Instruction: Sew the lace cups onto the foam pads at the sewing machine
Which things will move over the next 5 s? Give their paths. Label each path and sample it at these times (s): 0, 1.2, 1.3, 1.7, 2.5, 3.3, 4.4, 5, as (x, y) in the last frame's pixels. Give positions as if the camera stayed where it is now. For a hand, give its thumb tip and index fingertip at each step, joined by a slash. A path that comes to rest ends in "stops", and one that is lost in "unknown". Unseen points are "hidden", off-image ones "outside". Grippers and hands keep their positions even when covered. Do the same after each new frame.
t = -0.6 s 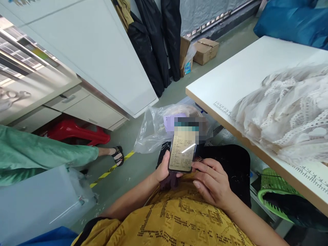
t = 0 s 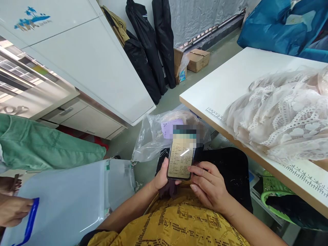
right hand: (194, 183)/(191, 181) (186, 186)/(184, 180) (186, 187)/(183, 181) (184, 190)/(181, 182) (192, 169)/(191, 164) (193, 169)/(191, 165) (190, 176)/(188, 173) (193, 168)/(190, 164)

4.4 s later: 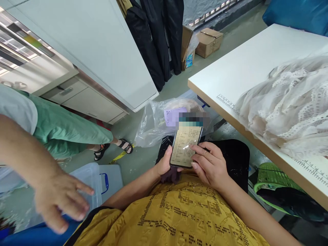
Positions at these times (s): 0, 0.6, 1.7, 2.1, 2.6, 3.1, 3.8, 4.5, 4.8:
left hand: (171, 144)/(191, 148) (171, 144)/(192, 148) (169, 144)/(189, 154) (169, 144)/(191, 154) (169, 144)/(191, 155) (169, 144)/(189, 155) (169, 143)/(190, 150) (170, 144)/(189, 154) (169, 144)/(189, 153)
right hand: (194, 162)/(192, 159) (198, 156)/(195, 151) (190, 178)/(187, 173) (189, 179)/(186, 174) (189, 179)/(186, 174) (189, 177)/(185, 172) (192, 174)/(190, 171) stops

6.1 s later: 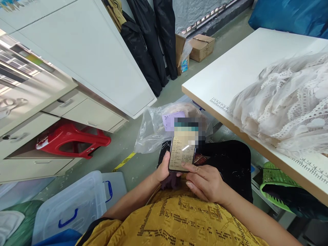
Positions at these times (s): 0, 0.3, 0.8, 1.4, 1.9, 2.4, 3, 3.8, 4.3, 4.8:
black smartphone: (183, 147) (183, 146) (182, 145) (183, 146) (184, 146) (184, 145) (181, 143) (215, 171) (223, 176) (212, 164)
dark purple cloth: (171, 180) (171, 179) (170, 178) (170, 179) (171, 179) (172, 178) (171, 179) (183, 195) (181, 157) (186, 170)
right hand: (190, 183)/(187, 180) (188, 187)/(186, 183) (188, 186)/(187, 183) (193, 171)/(190, 169) (200, 160)/(196, 155) (206, 161)/(200, 158) (187, 186)/(186, 179) (232, 189)/(205, 149) (220, 174)/(210, 162) (213, 162)/(205, 156)

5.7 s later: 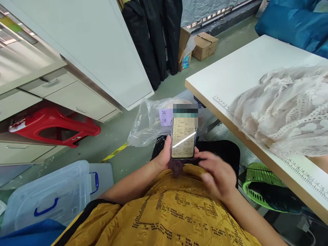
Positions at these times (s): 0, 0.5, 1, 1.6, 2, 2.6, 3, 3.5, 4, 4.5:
black smartphone: (184, 133) (178, 132) (176, 134) (177, 136) (178, 137) (178, 138) (178, 136) (178, 138) (179, 143) (180, 143)
dark purple cloth: (176, 166) (172, 164) (171, 166) (170, 167) (170, 167) (170, 168) (171, 168) (170, 169) stops
left hand: (168, 134)/(195, 144) (162, 133)/(190, 143) (161, 135)/(188, 143) (162, 136)/(189, 146) (163, 137)/(188, 147) (166, 139)/(184, 144) (165, 138)/(186, 145) (165, 139)/(186, 147) (167, 141)/(185, 144) (166, 142)/(182, 142)
right hand: (200, 170)/(197, 161) (179, 181)/(176, 171) (183, 181)/(180, 176) (178, 184)/(175, 174) (184, 176)/(180, 169) (189, 170)/(184, 162) (187, 172)/(182, 166) (185, 174)/(181, 166) (191, 162)/(186, 155) (190, 159)/(186, 151)

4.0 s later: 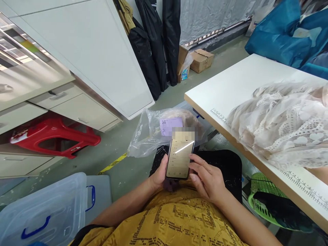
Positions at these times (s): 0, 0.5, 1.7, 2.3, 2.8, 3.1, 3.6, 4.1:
black smartphone: (180, 154) (181, 154) (175, 147) (174, 145) stops
dark purple cloth: (171, 184) (171, 184) (168, 179) stops
left hand: (168, 153)/(186, 155) (168, 154)/(184, 154) (160, 145)/(186, 156) stops
right hand: (193, 175)/(188, 168) (192, 171)/(188, 163) (221, 159)/(221, 155) (224, 160)/(228, 156) unknown

